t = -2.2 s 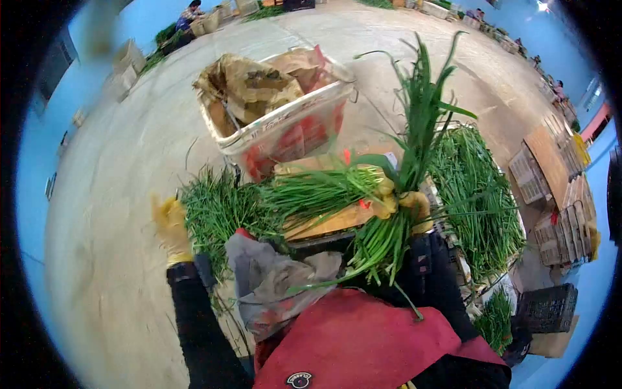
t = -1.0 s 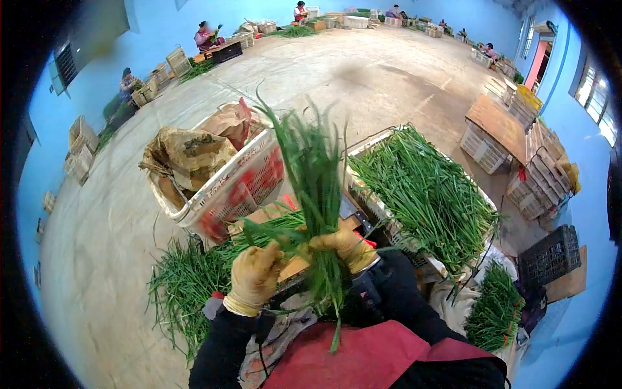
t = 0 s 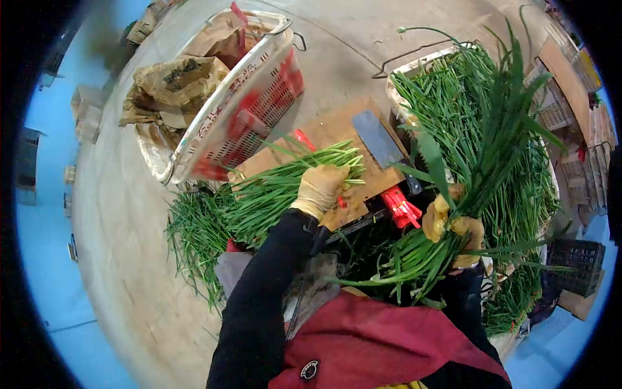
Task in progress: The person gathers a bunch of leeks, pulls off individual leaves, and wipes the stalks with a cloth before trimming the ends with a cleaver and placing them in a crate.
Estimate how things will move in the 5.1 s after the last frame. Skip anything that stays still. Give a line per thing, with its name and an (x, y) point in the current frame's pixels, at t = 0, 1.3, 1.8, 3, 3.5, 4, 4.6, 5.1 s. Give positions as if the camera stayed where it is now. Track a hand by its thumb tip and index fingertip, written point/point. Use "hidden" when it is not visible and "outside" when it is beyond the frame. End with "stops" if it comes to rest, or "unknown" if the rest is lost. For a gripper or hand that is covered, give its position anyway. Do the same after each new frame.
bunch of green leeks: (473, 194) (464, 191) (379, 191) (311, 238) (416, 210) (461, 194) (463, 185) (464, 185)
few leek stalks: hidden hidden hidden (283, 258) (193, 292) (257, 196) (303, 177) hidden
left hand: (342, 179)/(343, 176) (290, 146)/(291, 144) (323, 197)/(322, 190) (278, 254)/(275, 229) (151, 244)/(134, 219) (282, 159)/(288, 145) (348, 181)/(345, 167) (347, 171)/(345, 170)
right hand: (459, 224)/(443, 197) (456, 214)/(434, 191) (364, 196)/(353, 187) (293, 254)/(288, 237) (424, 198)/(403, 180) (468, 192)/(448, 177) (462, 185)/(446, 163) (463, 188)/(445, 162)

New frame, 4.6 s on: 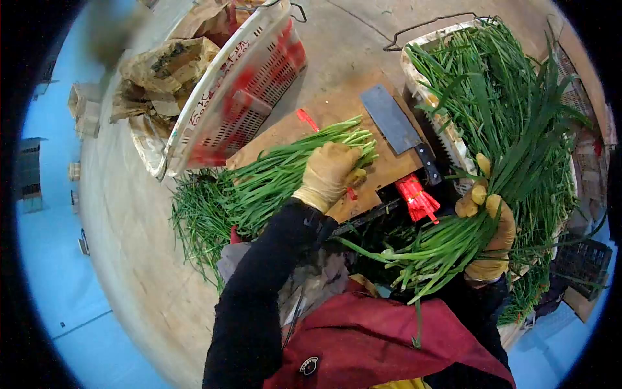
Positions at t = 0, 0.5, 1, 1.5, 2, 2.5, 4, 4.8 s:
bunch of green leeks: (496, 194) (497, 194) (493, 199) (493, 193) (483, 204) (403, 289) (293, 329) (279, 339)
left hand: (359, 171)/(354, 156) (358, 159)/(355, 157) (356, 169)/(349, 159) (369, 156)/(358, 154) (404, 208)/(408, 189) (213, 317)/(271, 294) (187, 340)/(198, 336) (267, 339)/(281, 332)
right hand: (497, 198)/(476, 162) (498, 202)/(475, 160) (483, 203)/(466, 164) (483, 203)/(466, 165) (459, 230)/(448, 198) (374, 323)/(368, 290) (291, 345)/(279, 328) (278, 354)/(260, 328)

